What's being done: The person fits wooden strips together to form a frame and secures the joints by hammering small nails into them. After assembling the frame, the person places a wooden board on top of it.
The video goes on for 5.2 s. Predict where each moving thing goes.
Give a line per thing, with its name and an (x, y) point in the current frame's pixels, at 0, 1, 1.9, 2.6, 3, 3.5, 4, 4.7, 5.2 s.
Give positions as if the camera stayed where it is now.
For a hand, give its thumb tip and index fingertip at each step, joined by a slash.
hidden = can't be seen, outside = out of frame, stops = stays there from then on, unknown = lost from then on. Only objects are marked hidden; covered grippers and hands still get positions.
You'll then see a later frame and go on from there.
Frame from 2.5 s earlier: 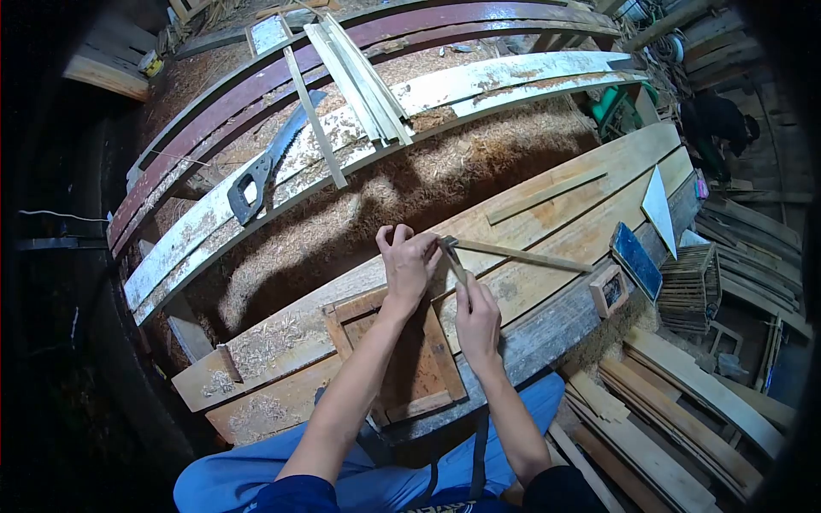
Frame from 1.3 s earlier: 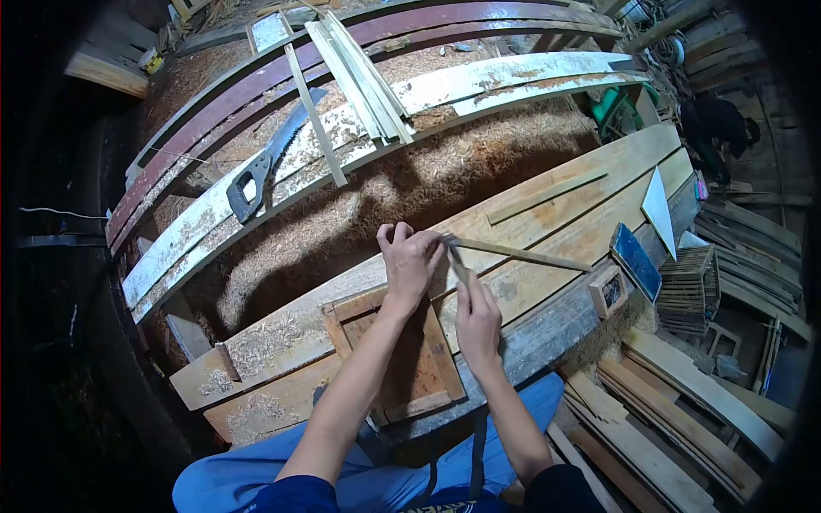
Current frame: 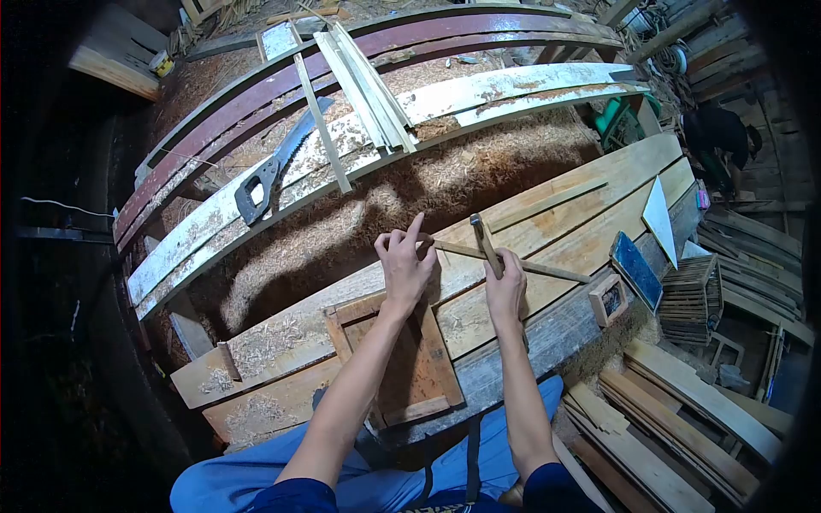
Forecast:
small hammer with wooden handle: (490, 253) (464, 222) (572, 251) (513, 289) (508, 288) (515, 283) (510, 247) (511, 261) (510, 288)
long thin wooden strip: (507, 260) (472, 250) (494, 188) (394, 236) stops
left hand: (430, 247)/(422, 215) (451, 232)/(449, 225) (550, 167)/(566, 145) (445, 257)/(459, 243) (451, 258)/(465, 241) (470, 252)/(484, 223) (478, 260)/(480, 250) stops
right hand: (490, 263)/(498, 250) (458, 237)/(469, 231) (558, 270)/(559, 269) (503, 306)/(510, 303) (497, 305)/(506, 302) (500, 298)/(506, 296) (491, 256)/(506, 247) (506, 277)/(507, 270) (505, 303)/(514, 288)

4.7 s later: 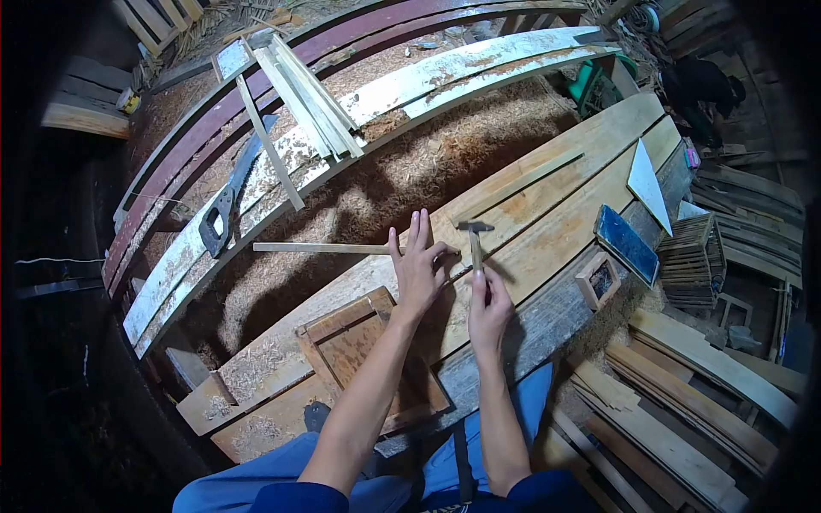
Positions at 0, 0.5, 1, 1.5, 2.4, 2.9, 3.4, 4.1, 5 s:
small hammer with wooden handle: (477, 256) (478, 287) (490, 283) (485, 286) (488, 292) (487, 284) (470, 288) (486, 294) (482, 295)
long thin wooden strip: (357, 249) (357, 249) (356, 248) (356, 248) (356, 248) (355, 249) (355, 248) (359, 247) (380, 256)
left hand: (448, 262)/(450, 253) (449, 259)/(448, 253) (448, 259)/(449, 253) (444, 260)/(448, 254) (447, 260)/(448, 253) (449, 259)/(449, 254) (440, 248)/(419, 212) (433, 265)/(446, 245) (460, 239)/(454, 240)
right hand: (473, 275)/(475, 267) (474, 304)/(483, 286) (484, 305)/(496, 286) (475, 304)/(488, 283) (478, 309)/(492, 289) (483, 306)/(496, 285) (470, 310)/(480, 290) (481, 317)/(493, 297) (474, 326)/(487, 299)

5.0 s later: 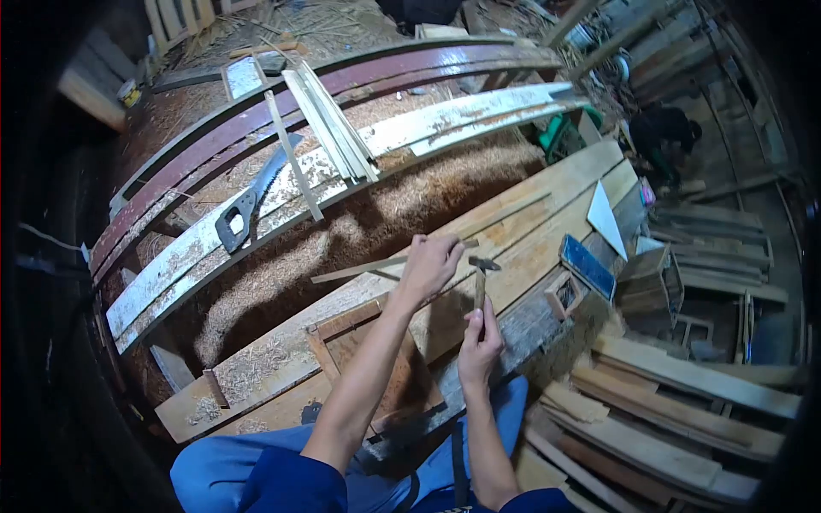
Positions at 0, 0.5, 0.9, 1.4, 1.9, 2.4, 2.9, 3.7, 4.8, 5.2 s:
small hammer with wooden handle: (480, 290) (464, 292) (421, 314) (394, 316) (431, 302) (440, 302) (483, 255) (508, 259) (504, 294) (507, 306)
long thin wooden strip: (395, 260) (324, 328) (313, 366) (293, 397) (319, 373) (332, 352) (385, 336) (362, 304) (317, 376) (391, 382)
brown framed wooden panel: (377, 364) (377, 364) (377, 364) (373, 364) (392, 345) (401, 344) (432, 344) (403, 323) (403, 316) (397, 319)
left hand: (462, 248)/(455, 250) (391, 299)/(389, 281) (373, 339)/(371, 317) (330, 351)/(320, 339) (370, 320)/(359, 304) (382, 319)/(379, 297) (452, 329)/(467, 296) (440, 322)/(472, 298) (372, 310)/(380, 280) (424, 344)/(420, 305)
right hand: (475, 313)/(482, 295) (470, 314)/(471, 293) (431, 333)/(430, 311) (390, 343)/(404, 310) (420, 327)/(438, 299) (428, 323)/(448, 301) (463, 282)/(462, 246) (474, 299)/(484, 254) (462, 329)/(480, 297) (463, 343)/(478, 314)

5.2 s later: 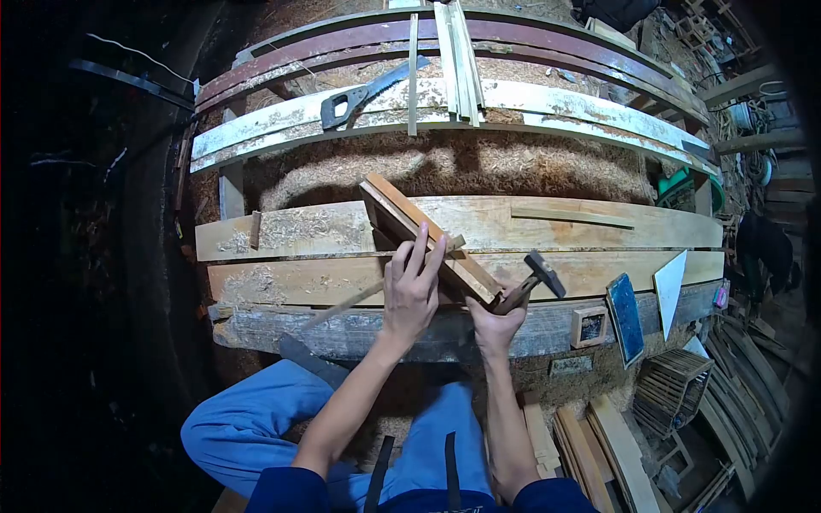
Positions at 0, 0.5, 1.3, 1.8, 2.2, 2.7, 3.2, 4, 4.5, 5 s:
small hammer with wooden handle: (522, 290) (500, 311) (516, 282) (512, 286) (519, 289) (514, 276) (506, 311) (503, 312) (514, 309) (510, 308)
long thin wooden strip: (382, 285) (402, 304) (417, 245) (391, 283) (399, 296) (387, 276) (371, 280) (366, 283) (372, 286) (373, 292)
brown framed wooden panel: (428, 246) (430, 256) (465, 203) (462, 210) (465, 207) (467, 201) (464, 213) stops
left hand: (430, 273)/(443, 237) (458, 289)/(448, 260) (469, 243)/(487, 216) (464, 282)/(478, 260) (479, 292)/(483, 269) (471, 278)/(481, 254) (448, 297)/(464, 279) (452, 296)/(458, 282) stops
right hand: (466, 297)/(494, 281) (462, 315)/(481, 295) (465, 267)/(493, 255) (466, 277)/(499, 261) (487, 293)/(509, 269) (478, 272)/(497, 255) (470, 295)/(482, 284) (473, 293)/(482, 286) (477, 292)/(488, 285) (476, 299)/(487, 286)

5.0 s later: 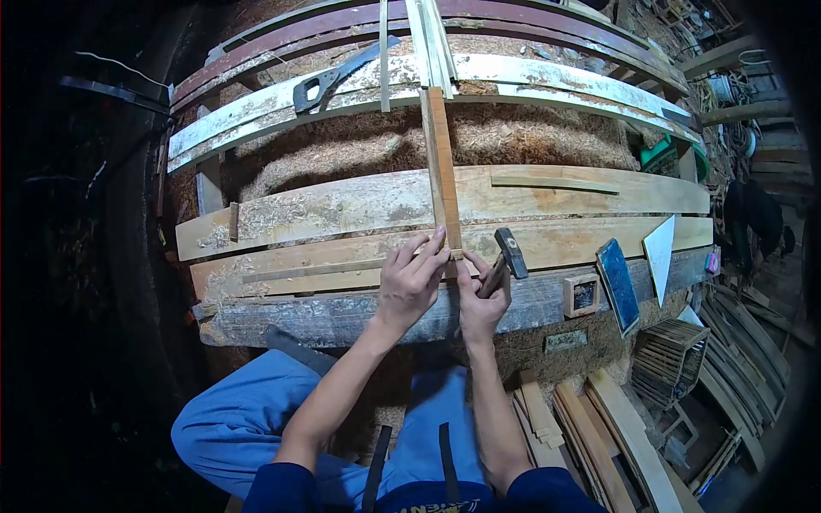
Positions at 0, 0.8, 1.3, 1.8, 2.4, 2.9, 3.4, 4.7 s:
small hammer with wooden handle: (496, 273) (488, 301) (487, 303) (480, 302) (499, 311) (485, 262) (481, 260) (484, 324)
left hand: (441, 264)/(444, 252) (444, 265)/(445, 254) (443, 265)/(445, 252) (450, 268)/(451, 251) (460, 267)/(462, 250) (446, 276)/(448, 255) (445, 271)/(447, 257) (447, 268)/(448, 257)
right hand: (461, 266)/(471, 252) (479, 314)/(488, 288) (475, 313)/(488, 287) (480, 320)/(487, 285) (492, 321)/(505, 289) (454, 272)/(473, 251) (456, 261)/(470, 251) (477, 318)/(485, 294)

